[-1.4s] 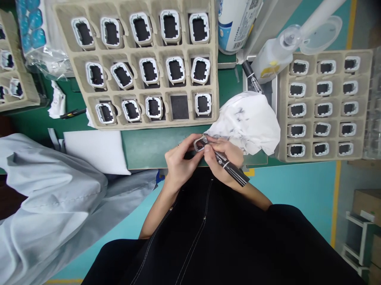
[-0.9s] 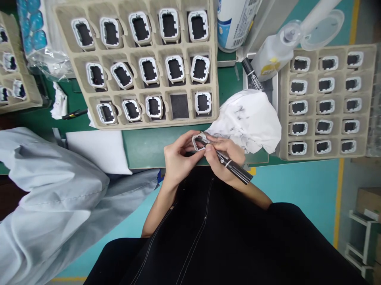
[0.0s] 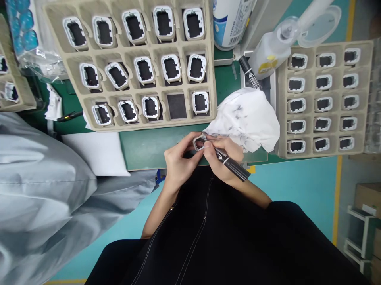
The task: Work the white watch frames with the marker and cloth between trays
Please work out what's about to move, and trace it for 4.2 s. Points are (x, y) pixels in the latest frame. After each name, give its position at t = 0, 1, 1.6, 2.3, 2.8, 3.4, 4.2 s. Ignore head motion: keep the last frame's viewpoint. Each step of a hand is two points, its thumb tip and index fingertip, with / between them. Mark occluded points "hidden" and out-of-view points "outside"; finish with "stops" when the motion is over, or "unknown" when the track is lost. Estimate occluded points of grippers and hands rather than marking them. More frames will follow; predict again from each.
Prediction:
left hand: (204, 147)/(201, 135) (205, 147)/(201, 136) (204, 146)/(201, 136) (208, 147)/(200, 133) (207, 147)/(201, 133) (208, 149)/(201, 133) (209, 153)/(199, 129)
right hand: (205, 142)/(207, 149) (205, 143)/(204, 149) (204, 143)/(205, 151) (206, 143)/(207, 150) (205, 142)/(207, 149) (206, 143)/(208, 150) (209, 146)/(215, 148)

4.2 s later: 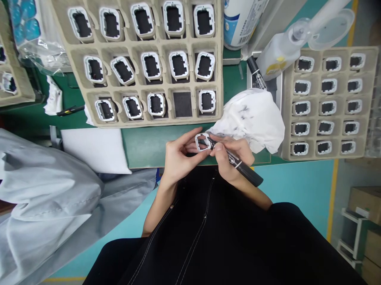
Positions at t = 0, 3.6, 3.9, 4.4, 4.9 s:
black marker pen: (237, 162) (246, 165) (238, 163) (235, 162) (235, 162)
white watch frame: (203, 142) (182, 104) stops
white watch frame: (207, 101) (201, 140) (206, 140) stops
left hand: (213, 153)/(203, 129) (212, 153)/(204, 130) (214, 147)/(210, 130) (213, 147)/(207, 130) (209, 145)/(210, 133)
right hand: (214, 146)/(220, 148) (227, 150)/(232, 147) (217, 148)/(223, 147) (214, 145)/(213, 148) (213, 143)/(212, 147)

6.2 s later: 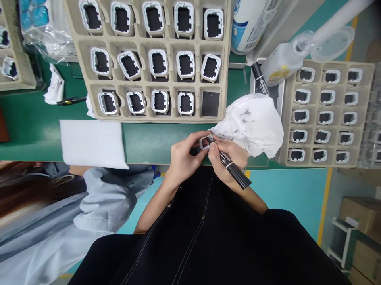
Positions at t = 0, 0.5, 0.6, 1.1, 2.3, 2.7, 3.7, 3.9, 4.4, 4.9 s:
black marker pen: (230, 166) (232, 166) (232, 166) (231, 166) (233, 165) (233, 163) (236, 166) (238, 167) (237, 166) (239, 169)
left hand: (209, 146)/(211, 134) (209, 146)/(211, 135) (210, 146)/(211, 134) (209, 145)/(211, 134) (214, 147)/(209, 133) (212, 147)/(209, 133) (217, 150)/(209, 133) stops
right hand: (210, 145)/(207, 148) (211, 143)/(209, 148) (211, 143)/(210, 147) (209, 145)/(208, 148) (212, 144)/(212, 149) (212, 142)/(212, 147) (217, 146)/(216, 150) (218, 149)/(218, 152) (217, 148)/(220, 152) (220, 151)/(222, 157)

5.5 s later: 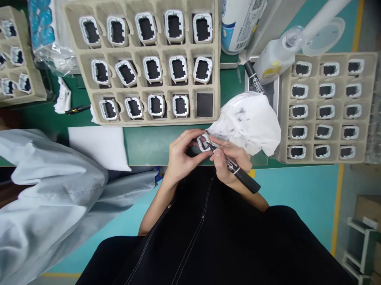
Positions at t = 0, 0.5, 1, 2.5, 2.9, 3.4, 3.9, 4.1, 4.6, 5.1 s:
black marker pen: (235, 169) (232, 163) (243, 163) (254, 158) (254, 158) (241, 162) (238, 162) (237, 162) (237, 162) (227, 168)
white watch frame: (204, 142) (203, 143) (204, 142) (207, 103) stops
white watch frame: (100, 71) (100, 71) (100, 71) (107, 73) (139, 111) (206, 142) stops
left hand: (213, 151)/(207, 133) (208, 148)/(206, 135) (211, 147)/(206, 134) (115, 80)/(96, 71) (150, 110)/(132, 96) (215, 151)/(208, 133) (212, 148)/(210, 134) stops
right hand: (214, 150)/(216, 154) (211, 145)/(213, 151) (227, 146)/(230, 149) (239, 138)/(243, 144) (240, 138)/(243, 143) (223, 145)/(228, 147) (216, 144)/(217, 148) (216, 144)/(216, 149) (216, 143)/(217, 148) (210, 146)/(207, 149)

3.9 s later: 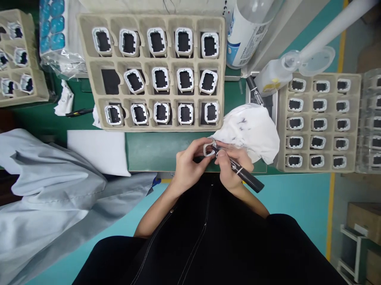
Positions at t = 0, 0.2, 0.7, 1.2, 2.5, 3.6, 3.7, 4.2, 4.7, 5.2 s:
black marker pen: (239, 169) (239, 170) (239, 170) (229, 176) (232, 172) (235, 172) (235, 173) (236, 172) (235, 172) (238, 176)
left hand: (213, 155)/(212, 142) (213, 155)/(212, 143) (214, 155)/(212, 143) (211, 154)/(211, 142) (212, 155)/(210, 145) (212, 156)/(210, 145) (212, 156)/(210, 144) (213, 158)/(210, 144) (212, 157)/(209, 144) (217, 162)/(209, 143)
right hand: (218, 151)/(219, 155) (218, 152)/(218, 156) (218, 151)/(219, 155) (212, 154)/(209, 157) (213, 152)/(212, 157) (214, 152)/(214, 159) (215, 153)/(215, 160) (216, 151)/(216, 159) (215, 152)/(215, 158) (218, 156)/(218, 162)

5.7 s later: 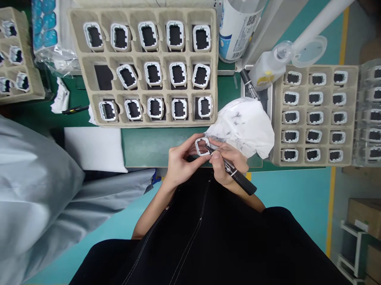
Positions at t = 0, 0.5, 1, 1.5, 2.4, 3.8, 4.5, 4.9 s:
black marker pen: (232, 171) (231, 166) (234, 172) (233, 173) (231, 166) (245, 169) (242, 165) (243, 165)
white watch frame: (202, 146) (201, 146) (202, 146) (202, 145) (202, 145) (188, 144) (104, 74) (99, 72)
left hand: (213, 159)/(206, 135) (214, 157)/(204, 137) (213, 159)/(205, 135) (211, 156)/(206, 134) (206, 151)/(205, 134) (197, 148)/(185, 129) (132, 86)/(122, 66) (143, 86)/(134, 70)
right hand: (214, 153)/(214, 157) (211, 149)/(214, 153) (212, 155)/(214, 161) (214, 157)/(217, 162) (211, 147)/(210, 153) (231, 150)/(234, 155) (228, 147)/(230, 152) (229, 147)/(232, 152)

